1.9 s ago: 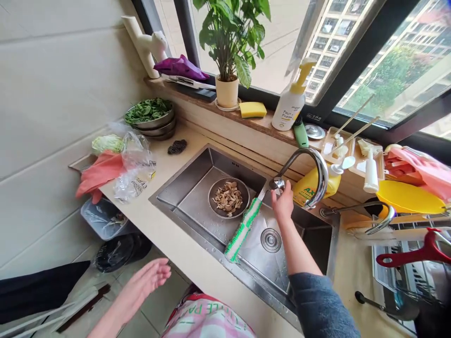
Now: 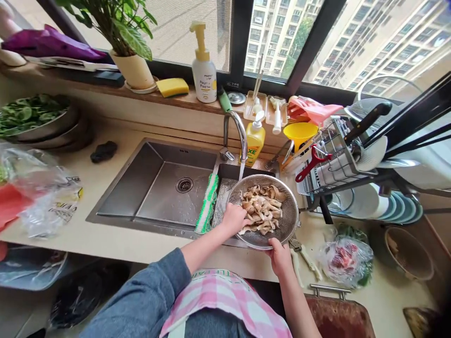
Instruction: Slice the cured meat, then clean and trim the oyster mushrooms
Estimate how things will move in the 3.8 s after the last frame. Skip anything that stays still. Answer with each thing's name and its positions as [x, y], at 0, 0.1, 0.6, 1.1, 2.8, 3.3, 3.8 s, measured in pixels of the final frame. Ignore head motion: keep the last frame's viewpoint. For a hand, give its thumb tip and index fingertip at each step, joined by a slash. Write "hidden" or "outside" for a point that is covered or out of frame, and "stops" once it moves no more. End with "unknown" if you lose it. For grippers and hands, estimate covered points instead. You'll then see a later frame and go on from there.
round metal colander: [263, 212] [260, 212] [258, 211] [261, 193] hidden [252, 203] [249, 202]
pile of oyster mushrooms: [262, 209] [260, 209] [259, 210] [240, 208] stops
left hand: [253, 221]/[243, 219] [252, 219]/[244, 220] [205, 184]/[207, 186] [156, 207]/[156, 210] [89, 274]/[91, 272] [18, 246]/[25, 246] [210, 207]/[209, 195]
right hand: [269, 238]/[268, 227] [268, 238]/[269, 227] [263, 227]/[273, 216] [264, 213]/[272, 197] unknown

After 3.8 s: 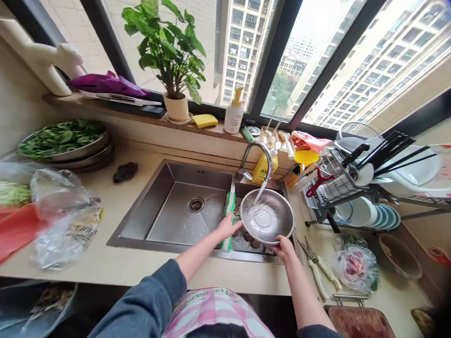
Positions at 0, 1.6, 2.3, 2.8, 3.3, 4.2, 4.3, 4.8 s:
round metal colander: [267, 217] [247, 201] [202, 210] [201, 216] stops
pile of oyster mushrooms: [254, 244] [254, 244] [252, 217] [253, 216] [254, 219] [251, 221] [252, 218] [253, 223]
left hand: [241, 221]/[234, 212] [231, 223]/[229, 203] [199, 225]/[194, 220] [204, 224]/[198, 217] [207, 230]/[204, 223] [228, 228]/[230, 222] [248, 227]/[253, 220] [249, 217]/[248, 210]
right hand: [275, 236]/[275, 229] [264, 195]/[262, 197] [244, 225]/[250, 212] [242, 221]/[244, 210] [233, 214]/[234, 206] [242, 234]/[242, 220] [247, 240]/[241, 228] [255, 220]/[253, 215]

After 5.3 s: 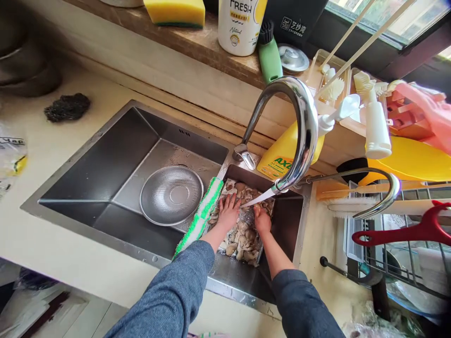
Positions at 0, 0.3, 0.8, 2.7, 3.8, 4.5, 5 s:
left hand: [237, 216]/[240, 204] [242, 219]/[242, 210] [244, 217]/[245, 208] [229, 249]/[231, 242] [237, 212]/[240, 201] [237, 226]/[237, 207] [235, 242]/[236, 218]
right hand: [255, 210]/[254, 212] [245, 215]/[242, 220] [248, 226]/[245, 223] unknown

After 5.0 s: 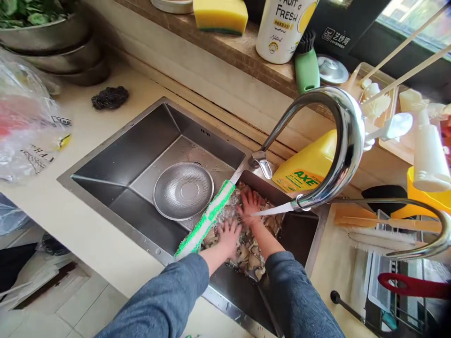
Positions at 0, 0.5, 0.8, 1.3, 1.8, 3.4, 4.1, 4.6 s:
pile of oyster mushrooms: [245, 235] [249, 222] [249, 226] [241, 236] [245, 230] [251, 240] [253, 272] [258, 262]
left hand: [238, 248]/[242, 224] [241, 244]/[251, 227] [232, 246]/[246, 232] [242, 242]/[245, 235] [236, 237]/[242, 221] [249, 232]/[258, 212] [251, 288]/[250, 285] [248, 282]/[245, 273]
right hand: [242, 208]/[245, 195] [248, 239]/[255, 228] [243, 251]/[250, 234] [244, 204]/[245, 194] [244, 234]/[248, 219] [250, 232]/[252, 235] [245, 282]/[248, 286] [242, 277]/[241, 270]

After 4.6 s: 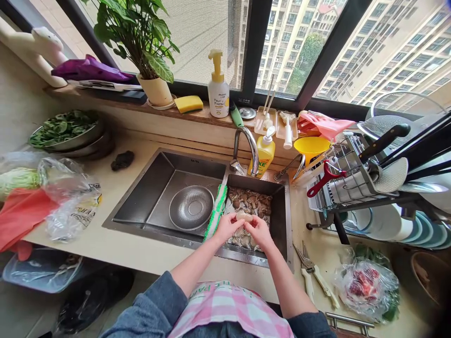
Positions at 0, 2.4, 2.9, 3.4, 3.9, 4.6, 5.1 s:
left hand: [246, 221]/[245, 221] [241, 227]/[235, 221] [243, 225]/[239, 222] [242, 220]/[238, 215] [245, 222]/[245, 218] [241, 224]/[242, 221] [245, 230]/[242, 226]
right hand: [244, 222]/[243, 223] [251, 204]/[252, 202] [259, 213]/[258, 207] [248, 216]/[251, 215] [246, 223]/[249, 222] [248, 227]/[250, 230] [246, 229]/[248, 229]

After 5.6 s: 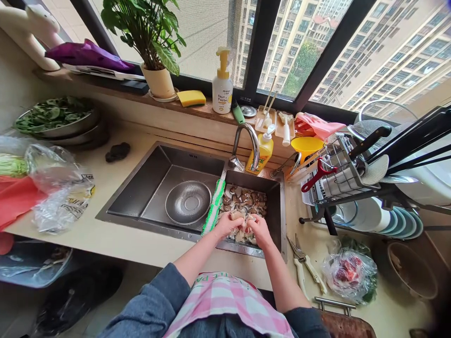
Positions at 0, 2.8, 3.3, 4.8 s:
right hand: [250, 223]/[250, 223] [248, 208]/[243, 219] [242, 212]/[245, 203] unknown

